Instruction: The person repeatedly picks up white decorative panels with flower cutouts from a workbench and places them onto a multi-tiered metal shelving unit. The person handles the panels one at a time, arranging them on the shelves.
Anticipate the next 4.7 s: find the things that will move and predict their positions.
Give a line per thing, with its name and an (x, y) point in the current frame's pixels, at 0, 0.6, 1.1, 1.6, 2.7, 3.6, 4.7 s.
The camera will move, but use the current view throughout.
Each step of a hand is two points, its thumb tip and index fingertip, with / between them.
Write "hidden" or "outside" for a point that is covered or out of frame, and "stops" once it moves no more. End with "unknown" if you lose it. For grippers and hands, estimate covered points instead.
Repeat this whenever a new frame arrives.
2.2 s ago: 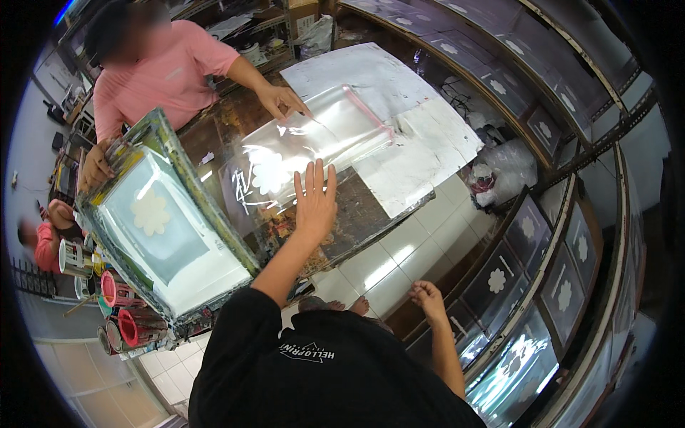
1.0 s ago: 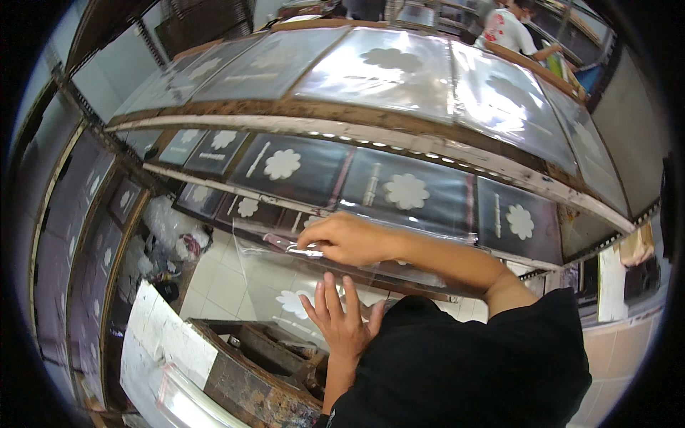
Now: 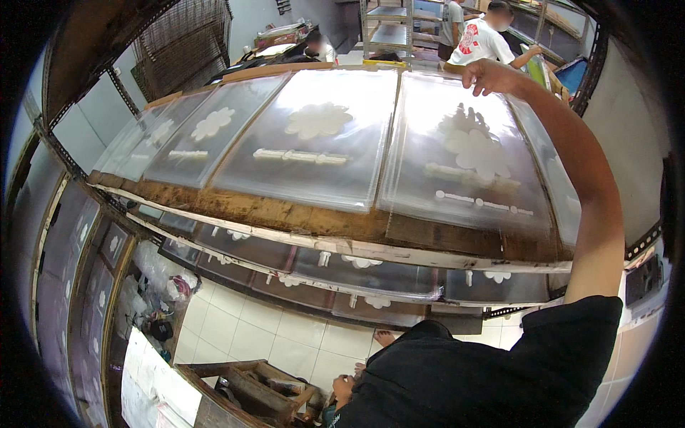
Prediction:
clear plastic sheet with white flower print: (473, 164) (465, 151) stops
left hand: (351, 376)/(347, 376) (351, 367)/(348, 367) (355, 378)/(352, 379) (342, 361)/(336, 359) (247, 408)/(231, 413) (251, 402)/(232, 408) (209, 426)/outside
right hand: (476, 92)/(470, 88) (466, 85)/(458, 77) (461, 76)/(454, 74) (328, 65)/(318, 64) (298, 344)/(300, 347) (289, 322)/(290, 322) (295, 313)/(294, 314)

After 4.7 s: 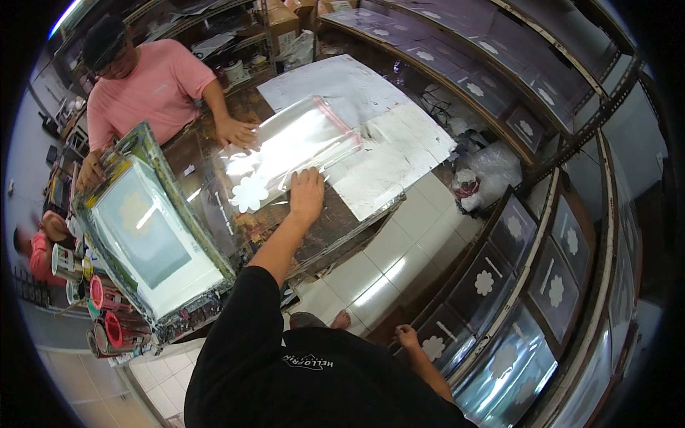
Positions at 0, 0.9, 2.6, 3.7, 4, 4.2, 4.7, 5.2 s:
clear plastic sheet with white flower print: (257, 188) (342, 318) hidden hidden hidden hidden hidden hidden
left hand: (317, 191)/(318, 176) (342, 379)/(366, 381) (291, 373)/(291, 369) (295, 382)/(300, 376) (304, 374)/(310, 367) (307, 358)/(313, 350) (313, 303)/(320, 292) (328, 250)/(331, 232)
right hand: (395, 329)/(395, 327) (383, 349)/(386, 332) unknown

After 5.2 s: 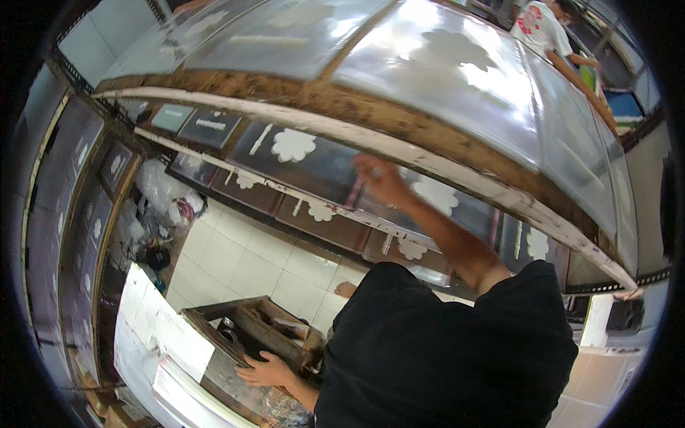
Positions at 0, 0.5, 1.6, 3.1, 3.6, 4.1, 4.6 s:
clear plastic sheet with white flower print: hidden hidden hidden (236, 423) (216, 388) (341, 324) (489, 207)
left hand: (259, 355)/(243, 357) (264, 355)/(253, 357) (271, 344)/(261, 347) (210, 384)/(195, 389) (239, 336)/(215, 328) (390, 330)/(377, 315) (416, 344)/(408, 337)
right hand: (357, 171)/(356, 166) (417, 159)/(431, 158) (284, 294)/(279, 294) (313, 278)/(309, 276) (244, 289)/(233, 292) (356, 288)/(335, 287) (544, 187)/(538, 168)

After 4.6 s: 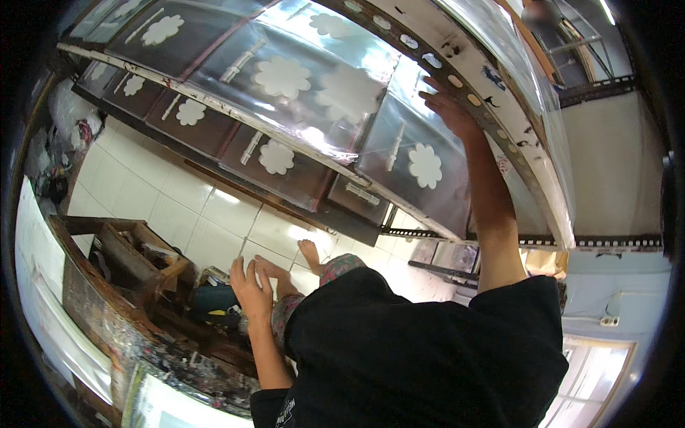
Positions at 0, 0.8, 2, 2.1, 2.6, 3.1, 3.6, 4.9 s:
clear plastic sheet with white flower print: (348, 96) (432, 97) (430, 95) (426, 94) (420, 110) stops
left hand: (260, 272)/(251, 261) (306, 297)/(301, 296) (305, 299)/(300, 299) (303, 302)/(298, 301) (282, 291)/(275, 287) (198, 286)/(188, 278) (143, 287)/(129, 286) (144, 232)/(132, 213)
right hand: (436, 97)/(431, 77) (479, 134)/(479, 123) (469, 138)/(466, 132) (467, 136)/(464, 131) (416, 87)/(412, 81) (213, 215)/(207, 217) (212, 232)/(210, 234) (101, 193)/(100, 197)

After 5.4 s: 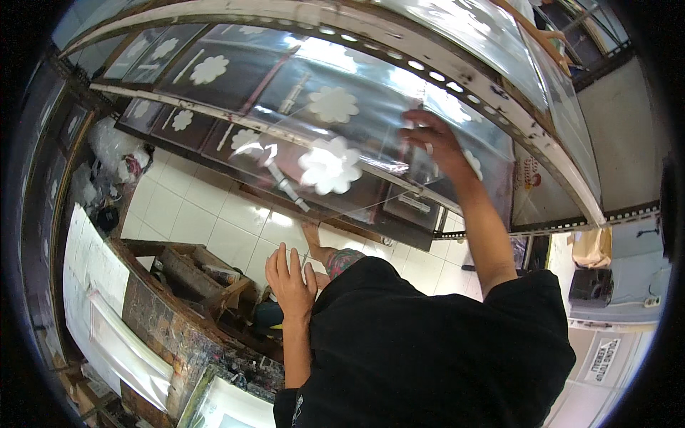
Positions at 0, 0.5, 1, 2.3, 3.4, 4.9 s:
clear plastic sheet with white flower print: (332, 166) (456, 168) (458, 166) (461, 165) hidden hidden
left hand: (307, 266)/(293, 250) (309, 283)/(301, 274) (312, 302)/(307, 297) (312, 303)/(308, 299) (243, 279)/(237, 278) (120, 295)/(108, 291)
right hand: (413, 134)/(407, 117) (501, 187)/(501, 178) (503, 191)/(503, 183) (499, 187)/(498, 182) (206, 159)/(199, 163) (199, 215)/(195, 215)

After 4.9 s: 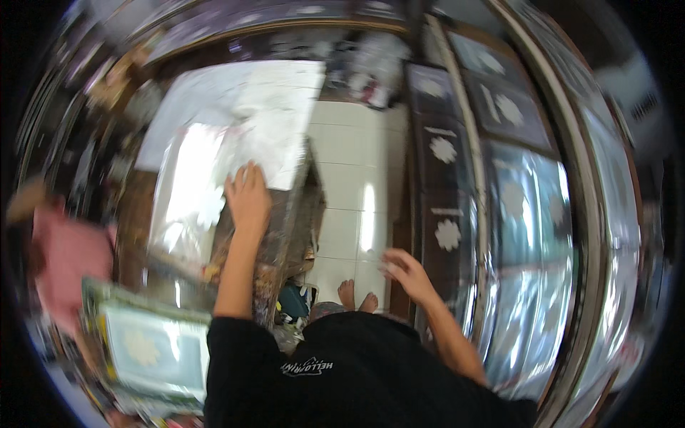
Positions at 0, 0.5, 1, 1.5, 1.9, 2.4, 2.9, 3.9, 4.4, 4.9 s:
clear plastic sheet with white flower print: (212, 205) (315, 236) (518, 281) (552, 313) (553, 311) (553, 311) (553, 313) (543, 324) stops
left hand: (259, 185)/(255, 167) (369, 263)/(379, 239) (405, 321)/(415, 304) (354, 329)/(356, 318) (351, 336)/(351, 326) (347, 336)/(347, 327) (348, 335)/(349, 326) (337, 333)/(336, 326) (356, 314)/(354, 305) (338, 308)/(334, 300)
right hand: (389, 266)/(384, 255) (376, 219)/(367, 211) (553, 304)/(555, 290) (544, 364)/(553, 358) (545, 362)/(553, 360) (545, 359)/(555, 359) (532, 359)/(537, 353) (538, 341)/(543, 336) (555, 327)/(558, 322) (495, 308)/(497, 298)

